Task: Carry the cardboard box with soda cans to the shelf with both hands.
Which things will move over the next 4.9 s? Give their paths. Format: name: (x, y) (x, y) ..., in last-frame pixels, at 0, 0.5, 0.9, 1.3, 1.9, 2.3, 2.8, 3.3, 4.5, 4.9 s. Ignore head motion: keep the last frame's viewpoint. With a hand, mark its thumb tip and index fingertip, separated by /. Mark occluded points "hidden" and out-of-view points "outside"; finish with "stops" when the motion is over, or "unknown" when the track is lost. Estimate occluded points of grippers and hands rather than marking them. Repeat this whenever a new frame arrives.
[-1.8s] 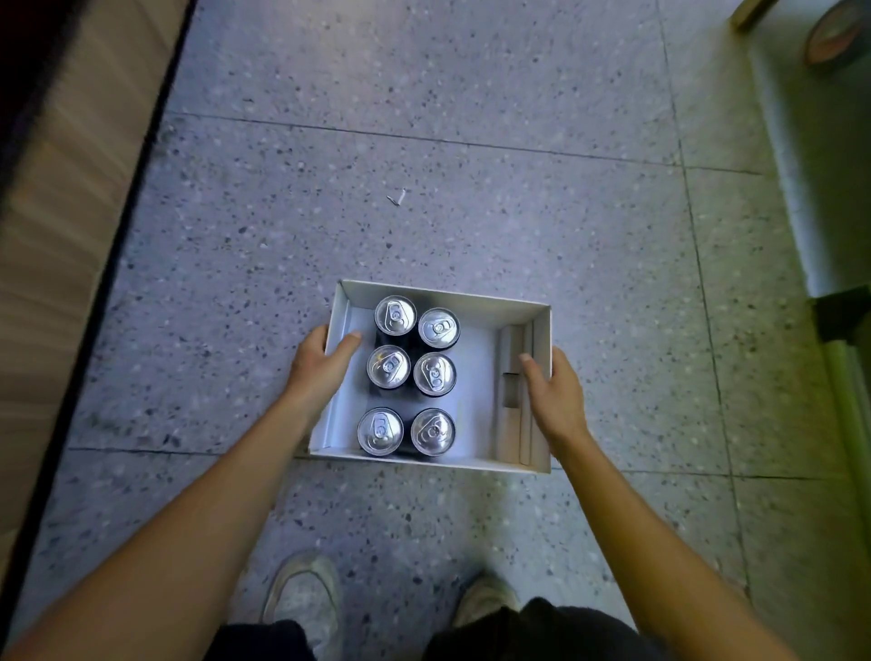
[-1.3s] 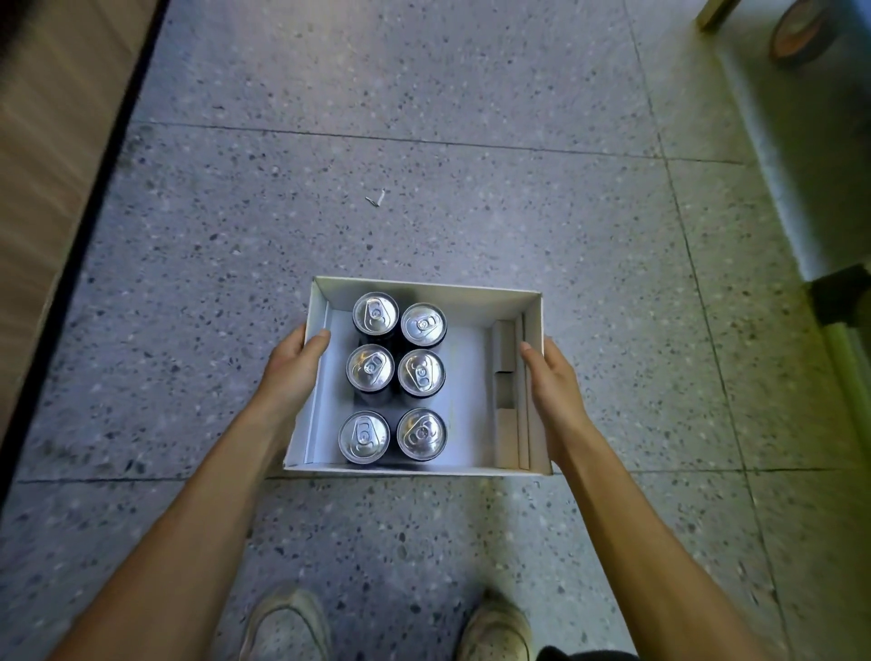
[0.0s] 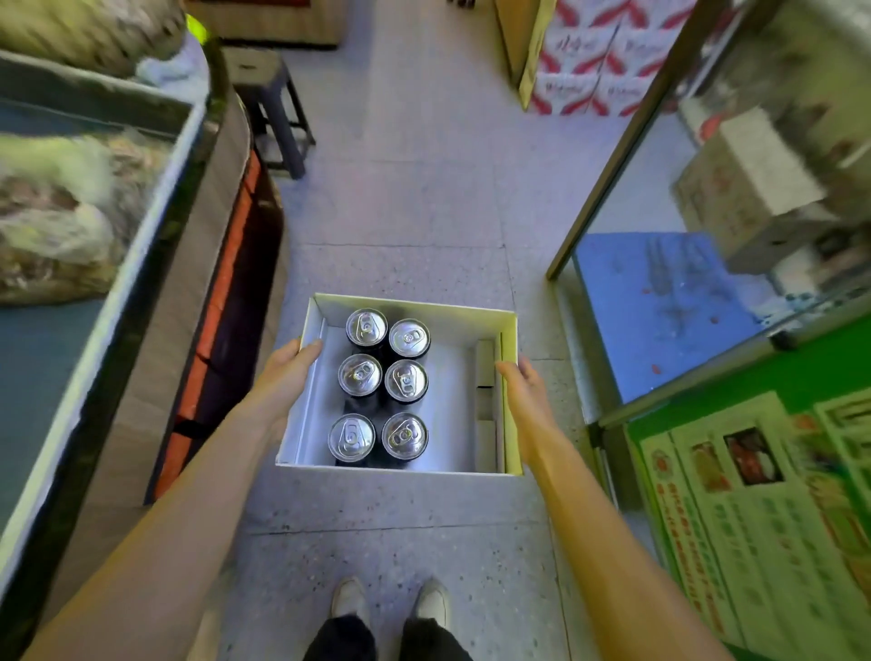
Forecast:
open cardboard box: (404, 386) (412, 291) (391, 184) (386, 86) outside outside outside outside outside outside
black Pepsi can: (352, 440) (363, 328) (349, 200) (353, 91) outside outside outside outside outside outside
black Pepsi can: (404, 438) (413, 326) (388, 201) (385, 92) outside outside outside outside outside outside
black Pepsi can: (359, 380) (369, 281) (357, 174) (359, 78) outside outside outside outside outside outside
black Pepsi can: (406, 384) (413, 287) (392, 178) (387, 81) outside outside outside outside outside outside
black Pepsi can: (366, 331) (375, 236) (362, 138) (361, 49) outside outside outside outside outside outside
black Pepsi can: (410, 341) (415, 245) (394, 143) (387, 53) outside outside outside outside outside outside
left hand: (321, 342)/(332, 342) (332, 244)/(341, 248) (326, 143)/(336, 146) (334, 49)/(341, 56) outside outside outside outside outside outside
right hand: (497, 366)/(492, 352) (500, 261)/(498, 248) (465, 155)/(459, 143) (444, 59)/(436, 49) outside outside outside outside outside outside

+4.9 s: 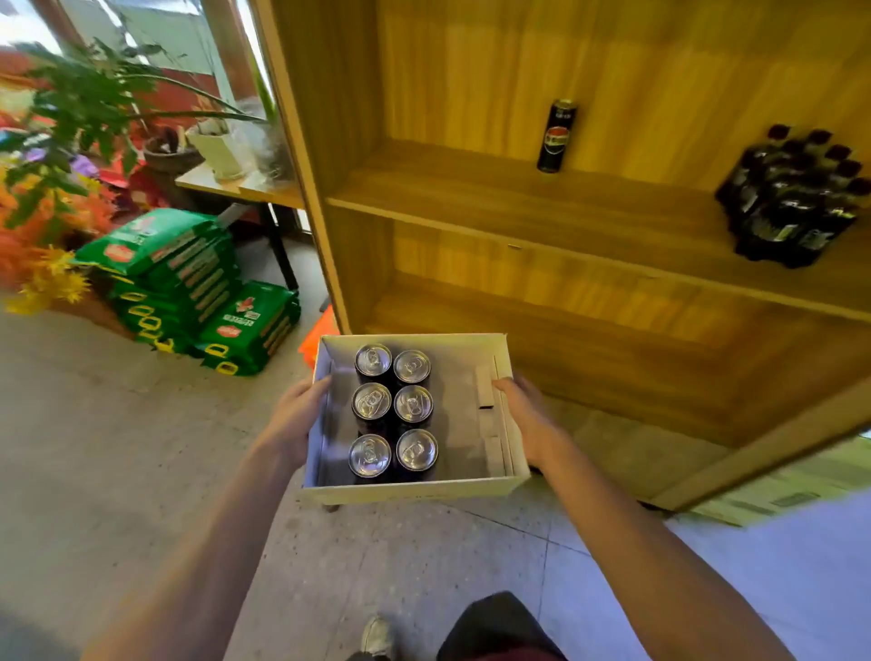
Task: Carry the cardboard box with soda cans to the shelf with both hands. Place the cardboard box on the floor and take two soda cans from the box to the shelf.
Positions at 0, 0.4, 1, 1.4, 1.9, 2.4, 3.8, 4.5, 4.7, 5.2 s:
open cardboard box: (415, 416) (466, 429) (471, 467) (474, 480) (466, 493) (468, 487) stops
black Pepsi can: (370, 458) (410, 449) (430, 469) (441, 495) (440, 506) (440, 498) (439, 497) (445, 477) (452, 457) (470, 298)
black Pepsi can: (416, 454) (454, 456) (460, 476) (462, 500) (457, 509) (456, 503) (453, 501) (457, 484) (466, 462) (500, 303)
black Pepsi can: (372, 406) (425, 404) (442, 442) (449, 470) (445, 485) stops
black Pepsi can: (412, 409) (463, 414) (469, 453) (469, 478) (462, 491) stops
black Pepsi can: (373, 364) (435, 365) (453, 412) (456, 448) (451, 467) (452, 460) stops
black Pepsi can: (411, 369) (469, 377) (476, 425) (474, 458) (465, 475) (466, 469) stops
left hand: (337, 377)/(348, 384) (397, 367)/(394, 375) (425, 411)/(426, 417) (436, 448)/(435, 451) (434, 467)/(435, 469) (435, 461)/(438, 462) (444, 510)/(445, 494) (454, 472)/(452, 457) (462, 450)/(462, 435) (486, 292)/(491, 273)
right hand: (495, 382)/(493, 373) (549, 410)/(555, 399) (529, 460)/(527, 449) (511, 484)/(511, 477) (498, 493)/(499, 490) (497, 487)/(504, 486) (449, 507)/(459, 499) (464, 478)/(473, 467) (477, 454)/(483, 444) (522, 295)/(528, 279)

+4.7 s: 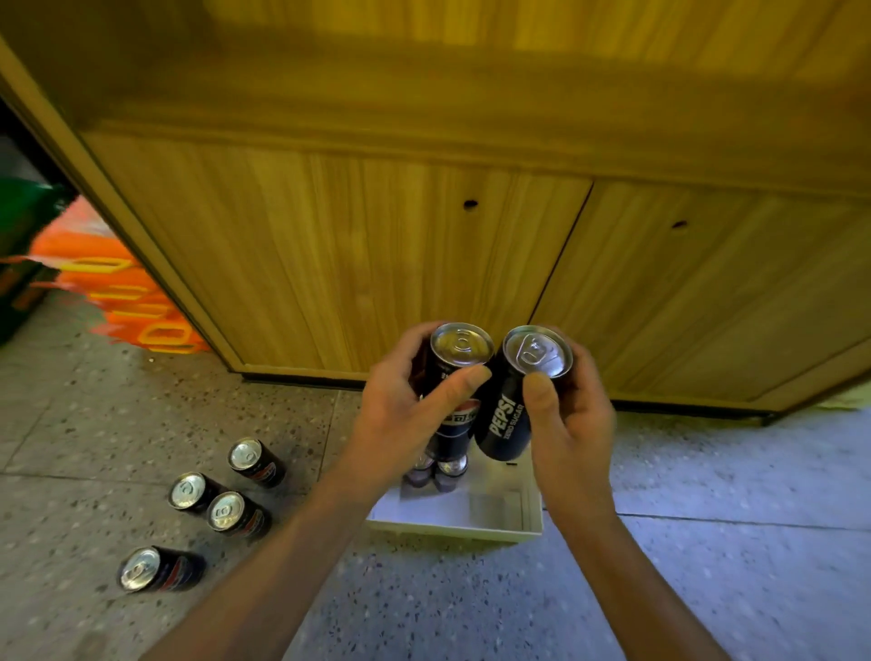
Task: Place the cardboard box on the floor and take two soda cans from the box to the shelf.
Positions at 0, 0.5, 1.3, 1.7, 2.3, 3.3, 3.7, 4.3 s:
black Pepsi can: (455, 390) hidden hidden hidden hidden outside outside hidden
black Pepsi can: (520, 391) hidden hidden hidden hidden outside outside hidden

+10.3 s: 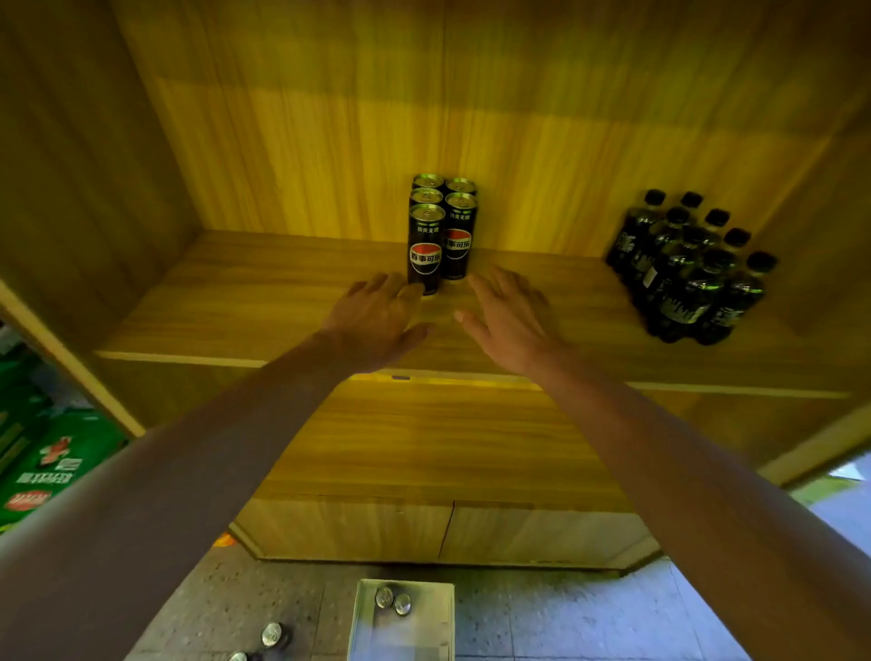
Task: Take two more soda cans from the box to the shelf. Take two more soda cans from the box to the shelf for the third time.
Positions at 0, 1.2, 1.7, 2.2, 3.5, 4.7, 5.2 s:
black Pepsi can: (384, 597) (384, 597) (385, 602) (386, 600) (382, 419) (423, 307) (424, 274)
black Pepsi can: (403, 604) (403, 604) (401, 609) (402, 604) (441, 425) (467, 311) (465, 269)
left hand: (428, 331)/(418, 288) (390, 629)/(382, 605) (388, 618)/(382, 596) (389, 610)/(381, 596) (410, 414)/(396, 361) (430, 334)/(416, 299) (431, 297)/(413, 270)
right hand: (459, 316)/(474, 276) (402, 629)/(411, 602) (400, 621)/(415, 606) (395, 613)/(412, 597) (427, 420)/(469, 376) (453, 337)/(476, 309) (454, 290)/(468, 268)

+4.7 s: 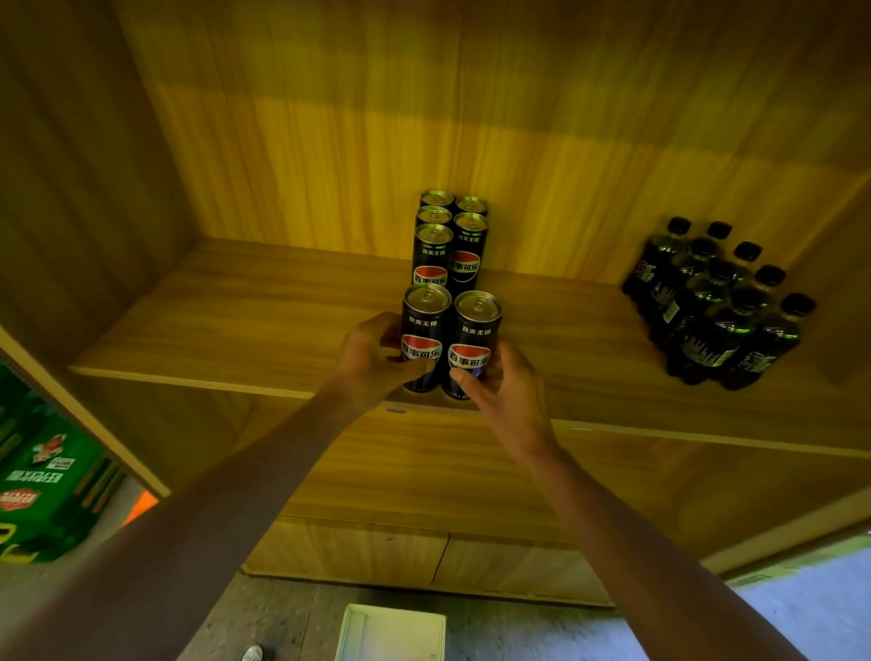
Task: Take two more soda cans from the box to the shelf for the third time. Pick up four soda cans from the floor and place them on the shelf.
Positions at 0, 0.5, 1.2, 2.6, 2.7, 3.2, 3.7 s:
black Pepsi can: (423, 338) (426, 300) (430, 293) (417, 301) (417, 301) (417, 301) hidden
black Pepsi can: (471, 345) (471, 295) (471, 277) (461, 287) (461, 287) (461, 287) hidden
left hand: (429, 367)/(416, 328) (433, 325)/(416, 294) (437, 318)/(416, 290) (335, 508)/(318, 428) (273, 512)/(260, 433) outside outside
right hand: (454, 372)/(481, 341) (459, 317)/(475, 294) (459, 302)/(473, 281) (400, 485)/(422, 406) (325, 483)/(349, 403) (10, 609)/(39, 528) outside/(139, 651)

